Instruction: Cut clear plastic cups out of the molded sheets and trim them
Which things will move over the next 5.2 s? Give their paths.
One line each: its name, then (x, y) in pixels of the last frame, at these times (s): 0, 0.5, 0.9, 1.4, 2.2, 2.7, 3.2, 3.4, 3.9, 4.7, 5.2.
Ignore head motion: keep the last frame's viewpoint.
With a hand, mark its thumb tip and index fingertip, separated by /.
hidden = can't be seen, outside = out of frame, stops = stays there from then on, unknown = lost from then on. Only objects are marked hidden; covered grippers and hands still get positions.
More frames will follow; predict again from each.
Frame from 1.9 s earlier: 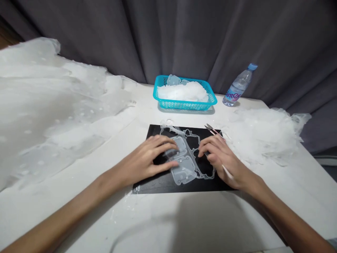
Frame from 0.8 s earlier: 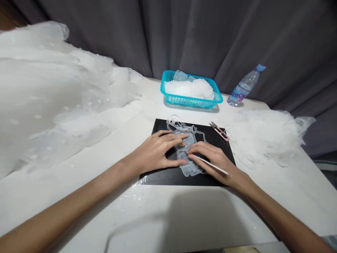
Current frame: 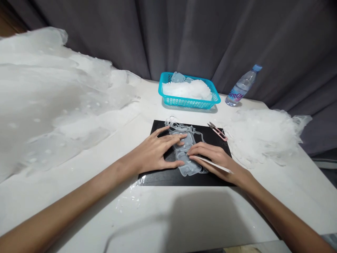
white flat craft knife: (212, 164) (209, 165) (211, 163) (214, 161) (215, 162) (213, 160) (210, 164) (213, 175) (212, 174) (229, 169) (210, 163)
clear plastic cup piece: (189, 165) (188, 165) (189, 165) (189, 164) (190, 163) (190, 163) (189, 163) (189, 164) (188, 164) (186, 158) (187, 162)
left hand: (186, 166)/(191, 134) (186, 166)/(191, 138) (186, 166)/(191, 134) (187, 166)/(191, 136) (186, 165)/(191, 137) (186, 165)/(191, 136) (186, 165)/(191, 135) (186, 165)/(191, 134) (185, 163)/(189, 136) (187, 146)/(183, 150) (189, 150)/(186, 155)
right hand: (195, 159)/(188, 158) (193, 160)/(186, 159) (194, 159)/(186, 158) (196, 157)/(189, 156) (197, 158)/(190, 156) (196, 157)/(188, 156) (195, 159)/(186, 157) (195, 158)/(188, 157) (192, 157)/(185, 157) (209, 144)/(199, 145) (191, 152)/(188, 147)

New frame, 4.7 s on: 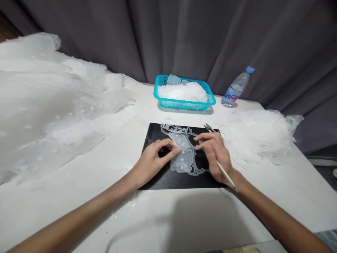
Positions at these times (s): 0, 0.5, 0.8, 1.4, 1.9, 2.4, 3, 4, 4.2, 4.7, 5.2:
white flat craft knife: (223, 171) (205, 165) (196, 172) (196, 176) (206, 147) (192, 181) (206, 165) (208, 161) (202, 177) (199, 174) (195, 177)
partly cut clear plastic sheet: (183, 150) (184, 151) (184, 152) (185, 150) (191, 153) (186, 147) (188, 154) (191, 154) (189, 153) stops
clear plastic cup piece: (180, 141) (180, 145) (182, 147) (182, 144) (193, 139) (176, 150) (176, 152) (177, 155) (179, 155) (183, 149) (184, 150)
clear plastic cup piece: (182, 161) (183, 165) (184, 168) (186, 165) (193, 166) (193, 168) (193, 171) stops
left hand: (182, 148)/(179, 153) (185, 153)/(182, 158) (184, 155)/(180, 159) (185, 147)/(184, 153) (184, 150)/(189, 156) (185, 145)/(186, 150) (190, 158)/(182, 157) (187, 152)/(186, 160) (187, 149)/(187, 156) (175, 138)/(184, 157) (182, 146)/(181, 161)
right hand: (204, 147)/(194, 148) (187, 155)/(183, 150) (188, 151)/(186, 154) (190, 151)/(187, 154) (199, 134)/(201, 140) (181, 165)/(181, 159) (191, 154)/(190, 155) (197, 151)/(196, 147) (193, 161)/(186, 153) (195, 156)/(186, 154) (187, 159)/(182, 151)

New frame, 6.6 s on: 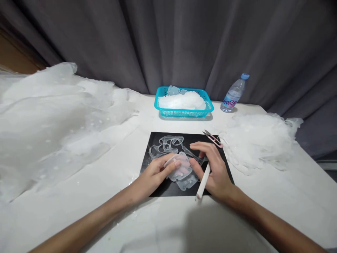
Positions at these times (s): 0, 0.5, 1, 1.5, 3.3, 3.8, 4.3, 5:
white flat craft knife: (204, 181) (205, 178) (204, 177) (200, 172) (268, 125) (277, 124) (244, 136) (223, 149)
clear plastic cup piece: (187, 180) (187, 180) (187, 180) (180, 183) hidden hidden hidden hidden
left hand: (182, 161)/(185, 167) (186, 166)/(188, 174) (177, 149)/(191, 161) (167, 141)/(183, 155) unknown
right hand: (192, 160)/(190, 149) (189, 162)/(187, 163) (191, 161)/(186, 157) (189, 170)/(188, 146) (258, 120)/(258, 113) (269, 112)/(278, 104) (239, 122)/(243, 118) (219, 136)/(218, 138)

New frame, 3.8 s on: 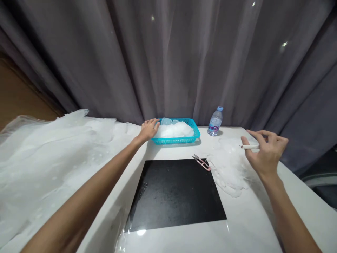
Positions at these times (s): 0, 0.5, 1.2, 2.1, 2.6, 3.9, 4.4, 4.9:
white flat craft knife: (251, 147) (227, 160) (211, 173) (267, 183) (196, 158) (189, 172) (185, 183) (185, 186)
full molded clear plastic sheet: hidden hidden (117, 157) (172, 176) (179, 201) (182, 204) stops
right hand: (242, 138)/(248, 131) (221, 148)/(224, 144) (206, 161)/(206, 163) (206, 155)/(209, 161) (190, 156)/(189, 156) (173, 177)/(175, 179) (171, 181)/(170, 183) (173, 182)/(172, 185)

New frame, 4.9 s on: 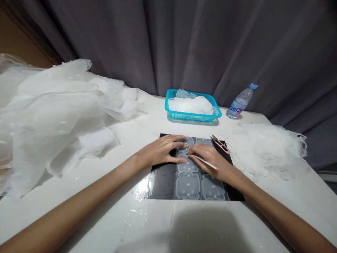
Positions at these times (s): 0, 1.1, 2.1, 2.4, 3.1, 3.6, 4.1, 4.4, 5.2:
white flat craft knife: (204, 162) (204, 164) (233, 150) (215, 148) (206, 147) (215, 144) (219, 152) (201, 156) (208, 166)
clear plastic cup piece: (185, 146) (185, 146) (184, 141) (185, 141) (185, 145) (188, 145) (187, 146) (191, 153) (186, 149)
left hand: (185, 162)/(188, 147) (185, 151)/(175, 147) (188, 143)/(187, 146) (188, 144)/(188, 144) (191, 150)/(186, 142) (195, 152)/(189, 145) (197, 153)/(191, 151) (200, 162)/(197, 158) (193, 157)/(191, 151)
right hand: (190, 157)/(188, 159) (189, 154)/(183, 149) (211, 137)/(199, 143) (206, 136)/(200, 132) (199, 155)/(202, 145) (199, 156)/(201, 152) (199, 157)/(201, 157) (196, 151)/(196, 150) (199, 160)/(194, 151)

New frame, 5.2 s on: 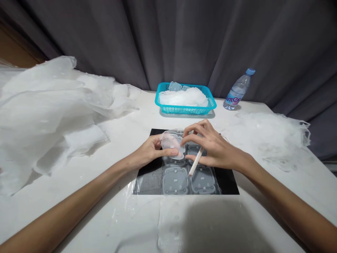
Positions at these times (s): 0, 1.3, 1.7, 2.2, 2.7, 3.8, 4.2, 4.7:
white flat craft knife: (196, 162) (208, 123) (182, 168) (192, 157) (188, 149) (186, 149) (186, 145) (186, 145)
clear plastic cup piece: (173, 145) (173, 138) (173, 143) (172, 148) (173, 152) (171, 151) (173, 153) (174, 169)
left hand: (180, 152)/(179, 147) (174, 136)/(171, 149) (166, 130)/(159, 139) (180, 148)/(183, 142) (183, 153)/(185, 141) (180, 147)/(177, 147) (184, 152)/(178, 149) (187, 162)/(181, 161)
right hand: (186, 155)/(181, 146) (202, 117)/(203, 121) (180, 147)/(182, 150) (181, 142)/(182, 139) (181, 147)/(182, 147) (185, 151)/(182, 146) (190, 145)/(184, 148) (194, 142)/(187, 144)

